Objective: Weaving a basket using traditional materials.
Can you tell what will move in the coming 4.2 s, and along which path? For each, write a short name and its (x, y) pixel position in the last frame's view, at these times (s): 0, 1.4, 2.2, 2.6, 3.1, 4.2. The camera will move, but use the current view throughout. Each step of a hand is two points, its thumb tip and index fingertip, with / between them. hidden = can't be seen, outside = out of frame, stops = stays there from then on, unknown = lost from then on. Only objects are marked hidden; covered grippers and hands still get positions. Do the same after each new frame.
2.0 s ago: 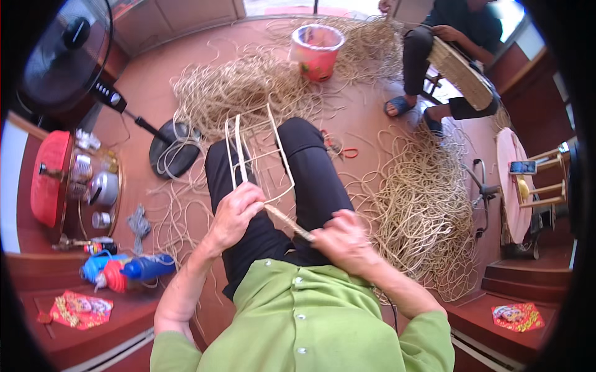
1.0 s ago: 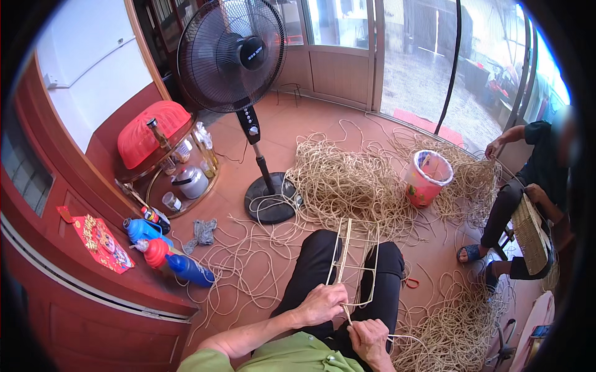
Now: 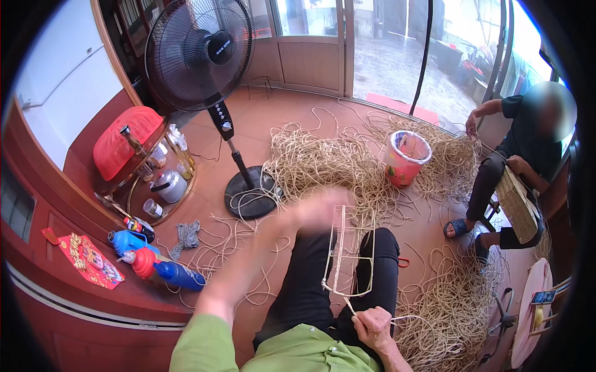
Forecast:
cream wire basket frame: (350, 251) (347, 252) (348, 257) (389, 230) (400, 216) (396, 220)
straw weaving cord: (352, 309) (340, 323) (357, 314) (378, 279) (386, 270) (382, 275)
left hand: (344, 227)/(354, 204) (270, 279)/(271, 282) (285, 276)/(285, 279) (293, 271)/(294, 273) (274, 272)/(276, 273) (295, 268)/(297, 268)
right hand: (352, 318)/(357, 320) (341, 335)/(349, 335) (372, 324)/(362, 314) (383, 291)/(388, 287) (385, 281)/(391, 282) (381, 287)/(387, 289)

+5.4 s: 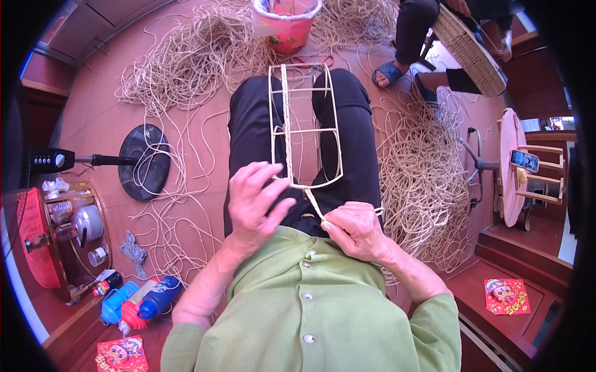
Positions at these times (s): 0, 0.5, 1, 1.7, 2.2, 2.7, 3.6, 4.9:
cream wire basket frame: (304, 126) (301, 124) (277, 124) (299, 116) (299, 114) (302, 116) (298, 122) (301, 126)
straw weaving cord: (316, 206) (321, 190) (350, 143) (338, 157) (379, 178) (332, 207) (329, 206) (336, 78)
left hand: (287, 199)/(282, 180) (305, 199)/(303, 187) (306, 187)/(303, 177) (299, 184)/(297, 178) (300, 169)/(298, 165) (300, 172)/(297, 170) (282, 182)/(289, 174) (301, 75)/(298, 72)
right hand: (321, 225)/(331, 226) (341, 189)/(362, 184) (448, 134)/(444, 128) (313, 183)/(304, 179) (478, 217)/(469, 199) (475, 250)/(477, 252) (354, 250)/(369, 221) (321, 181)/(321, 172)

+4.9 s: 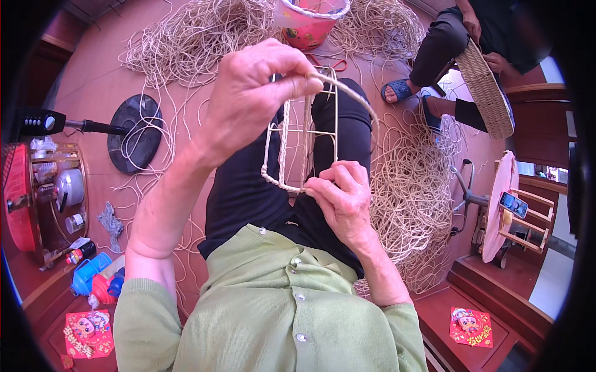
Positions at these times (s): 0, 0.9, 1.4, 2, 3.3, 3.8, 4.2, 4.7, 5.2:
cream wire basket frame: (301, 132) (296, 130) (297, 136) (271, 104) (286, 112) (287, 105) (295, 129) (301, 147) (302, 144)
straw weaving cord: (349, 92) (316, 65) (311, 49) (330, 120) (288, 66) (281, 63) (321, 66) (334, 87) (292, 172)
left hand: (315, 82)/(311, 78) (305, 67)/(303, 67) (307, 53)/(303, 53) (294, 161)/(291, 157) (296, 18)/(292, 17) outside (311, 25)/(307, 17) (316, 72)/(314, 86) (299, 76)/(300, 78)
right hand: (311, 192)/(312, 184) (316, 99)/(329, 75) (292, 68)/(306, 75) (287, 195)/(297, 195) (286, 212)/(296, 209) (299, 227)/(300, 210) (350, 212)/(357, 208) (314, 126)/(340, 108) (282, 242)/(299, 245)

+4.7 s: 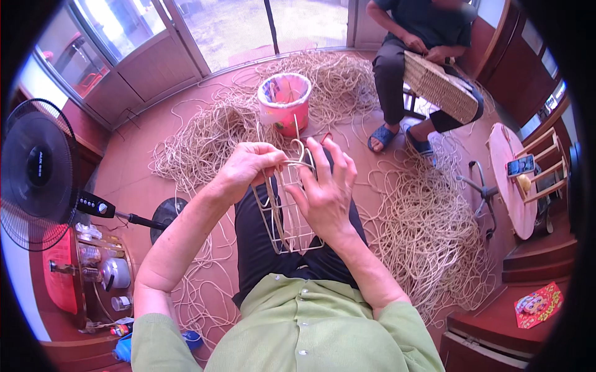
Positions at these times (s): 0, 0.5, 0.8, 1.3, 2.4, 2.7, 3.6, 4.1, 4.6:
cream wire basket frame: (289, 205) (289, 203) (287, 189) (250, 167) (287, 195) (296, 203) (282, 168) (283, 175) (279, 175)
straw weaving cord: (296, 158) (279, 218) (295, 198) (361, 201) (260, 143) (284, 173) (386, 171) (317, 159) (279, 185)
left hand: (281, 153)/(284, 162) (272, 159)/(274, 160) (260, 129)/(266, 138) (234, 116)/(238, 124) (272, 163)/(273, 162) (279, 160)/(280, 162) (251, 97)/(253, 106) (252, 95)/(253, 106) (273, 112)/(274, 106)
right hand: (293, 188)/(303, 170) (276, 259)/(292, 263) (305, 269)/(336, 267) (510, 277)/(519, 259) (293, 125)/(304, 122) (291, 195)/(298, 188) unknown

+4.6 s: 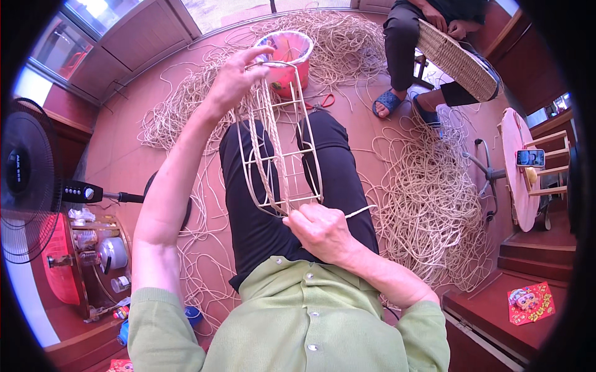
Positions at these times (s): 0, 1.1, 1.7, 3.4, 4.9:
cream wire basket frame: (277, 141) (287, 154) (288, 151) (280, 144) (281, 141)
straw weaving cord: (277, 153) (294, 130) (287, 138) (311, 210) (312, 224)
left hand: (271, 69)/(271, 62) (280, 109)/(279, 110) (274, 72)/(281, 69) (287, 206)/(293, 192) (291, 201)/(285, 193)
right hand: (288, 222)/(303, 223) (298, 144)/(306, 144) (303, 195)/(303, 188) (325, 200)/(316, 183) (327, 255)/(338, 249)

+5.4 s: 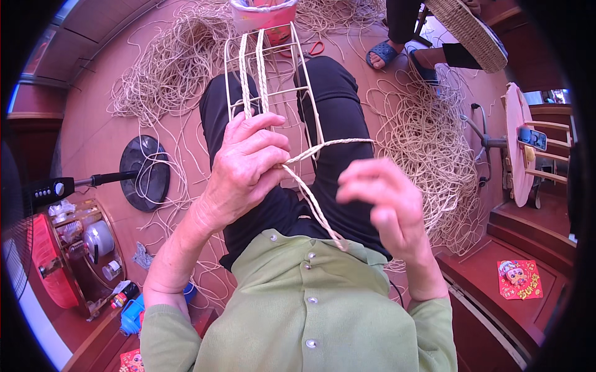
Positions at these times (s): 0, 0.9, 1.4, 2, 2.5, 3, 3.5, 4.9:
cream wire basket frame: (273, 95) (270, 96) (269, 99) (277, 110) (266, 88) (265, 88) (271, 103) (268, 97)
straw weaving cord: (309, 195) (302, 153) (292, 170) (309, 187) (315, 191) (299, 163) (296, 196) (298, 147)
left hand: (286, 171)/(281, 160) (272, 183)/(282, 157) (276, 182)/(282, 165) (287, 188)/(290, 175) (276, 131)/(269, 123) (275, 156)/(266, 144) (299, 177)/(284, 149) (298, 173)/(288, 165)
right hand: (352, 222)/(350, 198) (319, 134)/(324, 125) (306, 174)/(306, 161) (328, 198)/(328, 186) (331, 251)/(358, 244) (310, 201)/(328, 169) (301, 218)/(306, 218) (310, 128)/(320, 120)

